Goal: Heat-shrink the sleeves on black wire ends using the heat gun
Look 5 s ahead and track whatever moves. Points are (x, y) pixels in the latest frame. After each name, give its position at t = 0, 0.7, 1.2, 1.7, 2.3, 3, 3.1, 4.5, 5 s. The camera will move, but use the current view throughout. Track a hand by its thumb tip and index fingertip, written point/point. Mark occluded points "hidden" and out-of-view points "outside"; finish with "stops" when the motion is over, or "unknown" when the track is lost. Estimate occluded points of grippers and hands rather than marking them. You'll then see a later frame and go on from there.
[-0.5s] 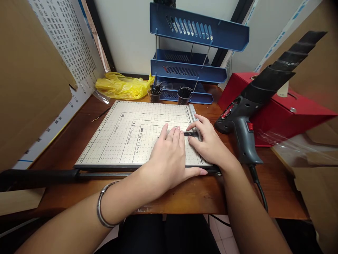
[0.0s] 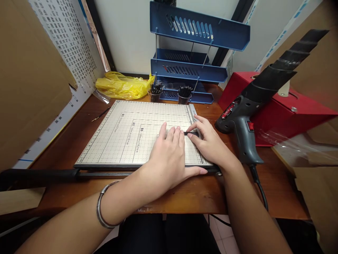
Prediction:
left hand: (208, 171)/(183, 131) (208, 171)/(184, 132) (208, 171)/(184, 129) (206, 170)/(183, 132) (205, 179)/(183, 133) (198, 182)/(183, 133) (198, 182)/(183, 133) (193, 181)/(181, 131) (187, 183)/(179, 133)

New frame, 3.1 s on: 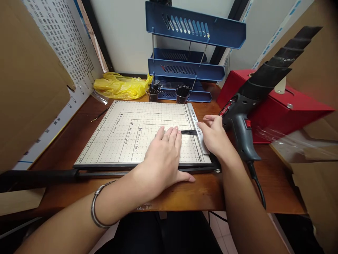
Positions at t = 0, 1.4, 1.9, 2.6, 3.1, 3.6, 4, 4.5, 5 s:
left hand: (196, 180)/(181, 132) (191, 179)/(179, 130) (185, 182)/(177, 132) (183, 181)/(177, 132) stops
right hand: (200, 122)/(202, 119) (185, 127)/(192, 116) (189, 126)/(193, 118) (194, 124)/(195, 117) (242, 123)/(257, 110) (229, 132)/(247, 118) (231, 133)/(247, 118) (274, 96)/(235, 91) (258, 104)/(233, 91)

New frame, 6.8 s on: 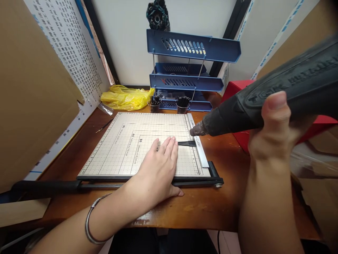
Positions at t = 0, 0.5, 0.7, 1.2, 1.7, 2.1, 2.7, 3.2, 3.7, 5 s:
black heat gun: (288, 92) (297, 86) (293, 85) (291, 89) (289, 91) (287, 91) (286, 91) (287, 90) (285, 95) (281, 94)
right hand: (271, 107)/(289, 74) (272, 109)/(278, 78) (263, 108)/(297, 67) (276, 102)/(279, 73) (274, 103)/(284, 69) (272, 102)/(280, 74) (283, 99)/(279, 72) (272, 99)/(280, 70) (287, 95)/(293, 64) (280, 95)/(276, 72)

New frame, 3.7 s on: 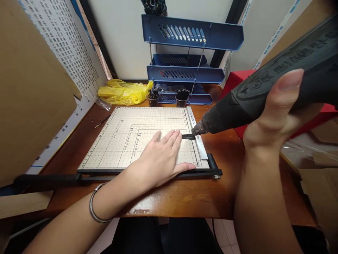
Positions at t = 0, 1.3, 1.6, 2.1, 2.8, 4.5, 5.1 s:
bundle of black sleeved wires: (185, 136) (178, 136) (178, 136) (179, 136) (177, 136) (179, 136) (179, 134)
black heat gun: (290, 79) (286, 78) (288, 76) (289, 73) (305, 72) hidden (323, 74)
left hand: (196, 166)/(182, 134) (159, 121)/(148, 131) (166, 130)/(154, 136) (169, 136)/(166, 138) (168, 137)/(163, 141) (185, 162)/(170, 135) (188, 157)/(171, 133)
right hand: (293, 78)/(302, 43) (285, 78)/(282, 54) (280, 78)/(289, 51) (276, 81)/(278, 61) (298, 77)/(283, 59) unknown

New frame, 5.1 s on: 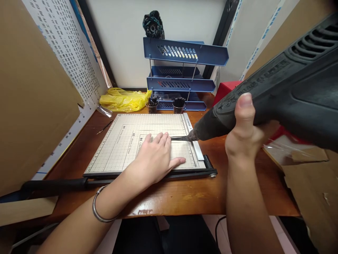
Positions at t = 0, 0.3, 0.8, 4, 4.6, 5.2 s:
bundle of black sleeved wires: (177, 138) (177, 139) (177, 140) (177, 140) (179, 115) (180, 137)
black heat gun: (275, 93) (270, 93) (267, 90) hidden (241, 114) (241, 114)
left hand: (185, 158)/(170, 137) (183, 160)/(171, 138) (183, 160)/(170, 140) (167, 140)/(166, 143) (176, 125)/(174, 127) (184, 130)/(182, 131)
right hand: (246, 96)/(247, 88) (241, 103)/(251, 88) (242, 99)/(246, 87) unknown

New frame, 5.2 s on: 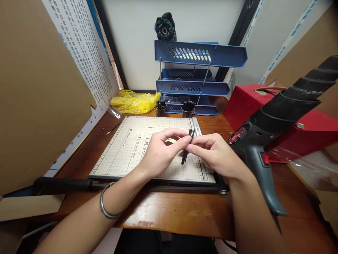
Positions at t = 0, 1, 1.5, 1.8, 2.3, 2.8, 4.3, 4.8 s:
left hand: (193, 139)/(190, 140) (192, 136)/(198, 142) (194, 135)/(198, 139) (198, 138)/(198, 146) (195, 143)/(191, 136) (196, 142)/(193, 137) (200, 143)/(195, 140) (194, 140)/(200, 140)
right hand: (183, 148)/(181, 155) (183, 144)/(178, 159) (182, 146)/(180, 155) (185, 145)/(179, 155) (184, 144)/(184, 152) (185, 142)/(187, 153) (189, 148)/(181, 158) (185, 150)/(176, 162)

